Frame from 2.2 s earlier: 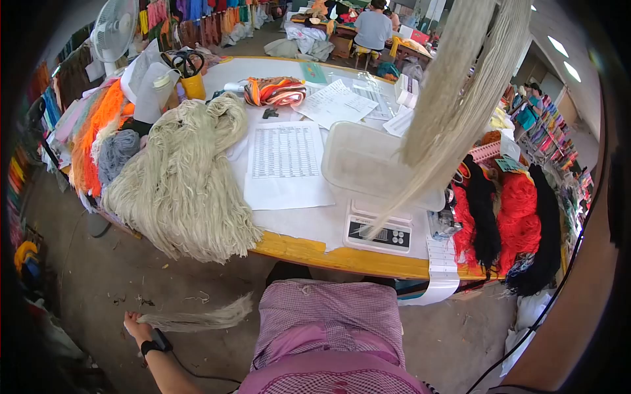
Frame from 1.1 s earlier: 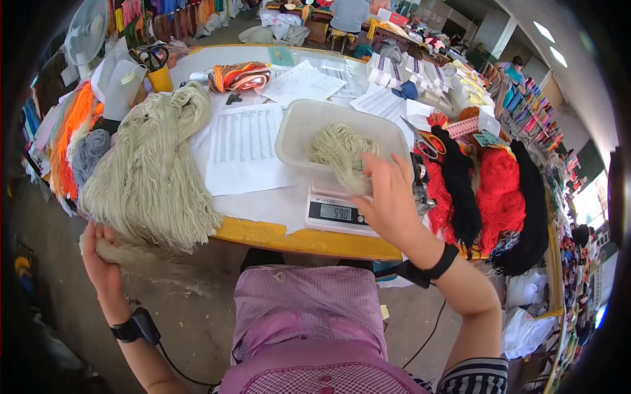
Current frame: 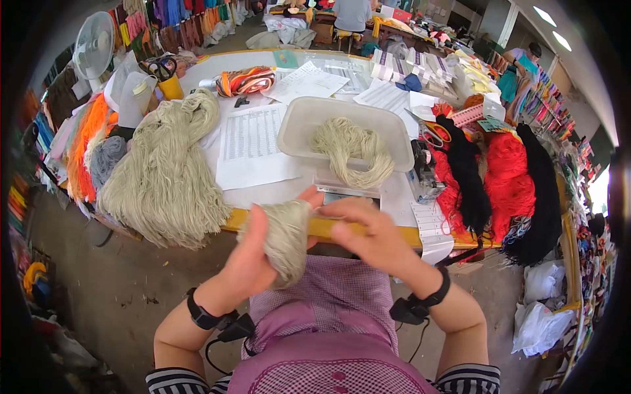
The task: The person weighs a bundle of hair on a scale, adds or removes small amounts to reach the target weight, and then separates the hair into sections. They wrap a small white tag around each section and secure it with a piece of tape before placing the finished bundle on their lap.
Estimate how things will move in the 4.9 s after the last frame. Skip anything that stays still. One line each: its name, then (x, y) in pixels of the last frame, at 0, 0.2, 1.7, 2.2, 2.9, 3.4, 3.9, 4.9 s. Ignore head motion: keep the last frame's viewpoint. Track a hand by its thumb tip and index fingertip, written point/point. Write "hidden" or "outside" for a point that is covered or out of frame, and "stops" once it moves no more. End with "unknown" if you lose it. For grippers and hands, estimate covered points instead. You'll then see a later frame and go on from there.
pale beige hair bundle: (352, 149) (352, 149) (352, 149) (352, 149) (352, 149) (352, 149) (352, 149) (437, 86)
pale beige hair hank: (281, 236) (271, 232) (215, 269) (198, 275) (168, 286) (157, 250) (278, 247) (227, 238)
left hand: (249, 199)/(312, 198) (277, 207)/(310, 204) (148, 276)/(150, 280) unknown
right hand: (340, 223)/(336, 215) (317, 229)/(310, 227) outside unknown

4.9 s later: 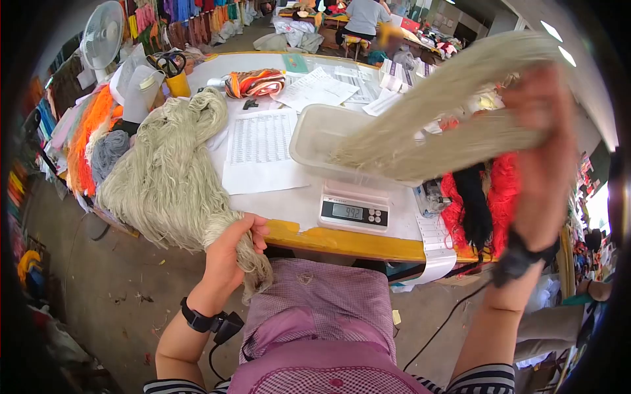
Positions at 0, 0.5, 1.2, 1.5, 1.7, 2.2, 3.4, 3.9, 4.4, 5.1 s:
pale beige hair bundle: (458, 108) (424, 281) (391, 306) (390, 301) (391, 300) (379, 300) (362, 302) (372, 304) (365, 294) (353, 293)
pale beige hair hank: (237, 246) (248, 247) (350, 273) (350, 266) (354, 263) (344, 258) (315, 251) (311, 259) (308, 261) (281, 249)
small white tag: hidden hidden hidden hidden (428, 252) (402, 273) (356, 269) (366, 283) (361, 256) (338, 251)
left hand: (245, 218)/(260, 222) (271, 249)/(291, 180) (380, 309)/(388, 272) (382, 296)/(387, 263) (386, 290)/(388, 259) (374, 281)/(375, 226) (351, 272)/(361, 240) (357, 288)/(359, 282) (359, 262)/(354, 249) (332, 249)/(327, 249)
right hand: (551, 92)/(541, 89) (456, 224)/(437, 233) (438, 256)/(440, 244) (433, 258)/(435, 245) (433, 257)/(435, 247) (407, 279)/(407, 270) (365, 271)/(363, 268) (366, 270)/(363, 281) (371, 261)/(369, 251) (361, 246)/(362, 236)

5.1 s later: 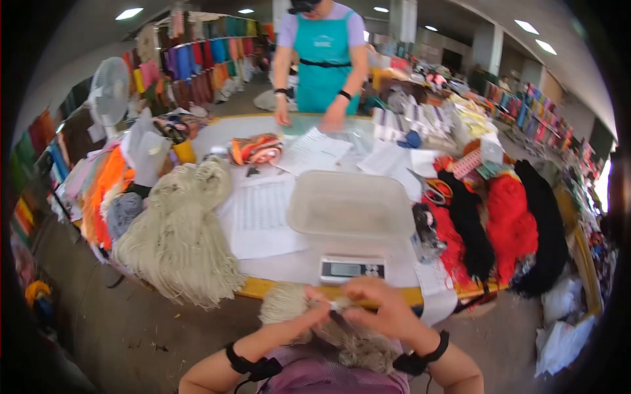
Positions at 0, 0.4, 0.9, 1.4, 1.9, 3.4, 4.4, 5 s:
pale beige hair bundle: (353, 341) (351, 338) (350, 338) (349, 337) (354, 343) (355, 358) (338, 359) (338, 359)
pale beige hair hank: (283, 307) (277, 302) (276, 303) (282, 302) (295, 304) (181, 311) (301, 296) (316, 305)
small white tag: (333, 306) (317, 303) (315, 302) (309, 300) (339, 295) (360, 359) (353, 361) (353, 361)
left hand: (327, 306)/(324, 305) (313, 301)/(310, 300) (315, 303)/(312, 299) (317, 300)/(313, 298) (334, 298)/(330, 298) (209, 324)/(193, 268) (275, 246)/(318, 253) (298, 259)/(327, 268)
right hand: (354, 301)/(354, 292) (442, 236)/(441, 242) (441, 237)/(440, 239) (436, 250)/(435, 251) (353, 311)/(349, 308) (454, 371)/(450, 361) (332, 288)/(324, 284) (342, 292)/(332, 287)

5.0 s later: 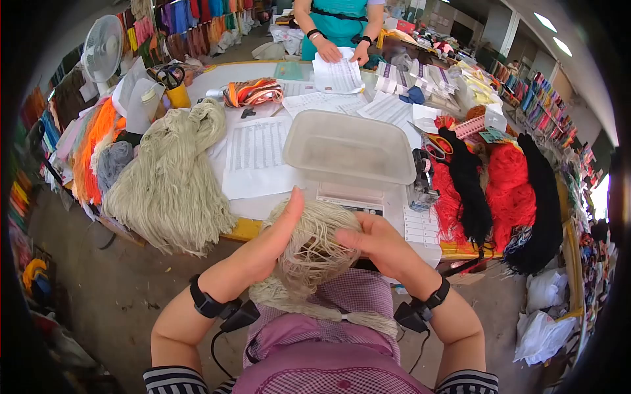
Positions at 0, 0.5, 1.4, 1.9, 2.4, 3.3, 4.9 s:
pale beige hair hank: (312, 244) (300, 235) (212, 253) (200, 289) (193, 318) (204, 253) (243, 254)
pale beige hair bundle: hidden hidden (399, 144) (383, 107) (370, 82) (345, 157) (351, 160)
left hand: (295, 189)/(325, 205) (329, 244)/(335, 218) (149, 252)/(152, 267) unknown
right hand: (341, 230)/(329, 225) (338, 228)/(328, 223) outside/(457, 13) unknown

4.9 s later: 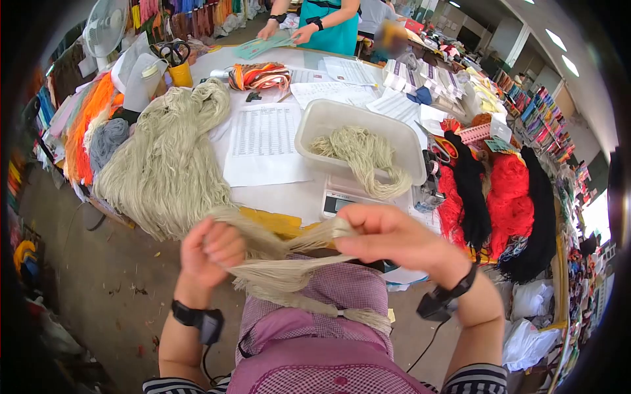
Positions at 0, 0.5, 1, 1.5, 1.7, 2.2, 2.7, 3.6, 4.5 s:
pale beige hair hank: (254, 251) (221, 271) (200, 300) (177, 282) (185, 275) (282, 251) (313, 245) (270, 247) (203, 293)
left hand: (207, 212)/(205, 241) (164, 291)/(163, 298) (161, 291)/(162, 296) (151, 250)/(150, 261) (150, 235)/(149, 250) (258, 201)/(309, 202) (334, 237)/(335, 237) (241, 209)/(241, 231) (163, 286)/(163, 292)

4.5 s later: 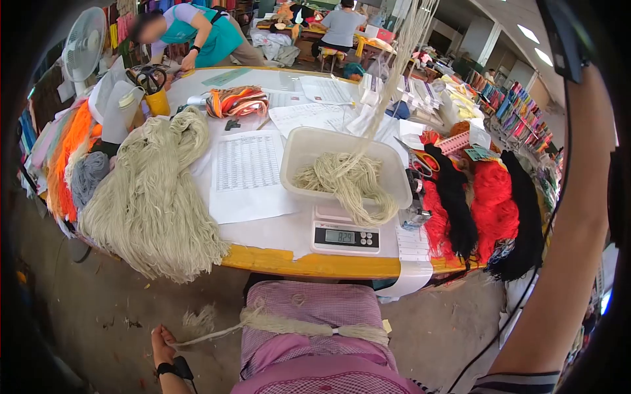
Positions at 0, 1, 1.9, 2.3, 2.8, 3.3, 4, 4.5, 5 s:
pale beige hair hank: (199, 325) (258, 288) (304, 276) (300, 268) (304, 266) (302, 266) (308, 274) (310, 273) (282, 285)
left hand: (159, 322)/(160, 327) (265, 271)/(278, 275) (332, 271)/(337, 267) (333, 268)/(334, 258) (333, 266)/(335, 254) (331, 264)/(332, 252) (310, 247)/(330, 253) (324, 260)/(330, 254) (267, 263)/(276, 259)

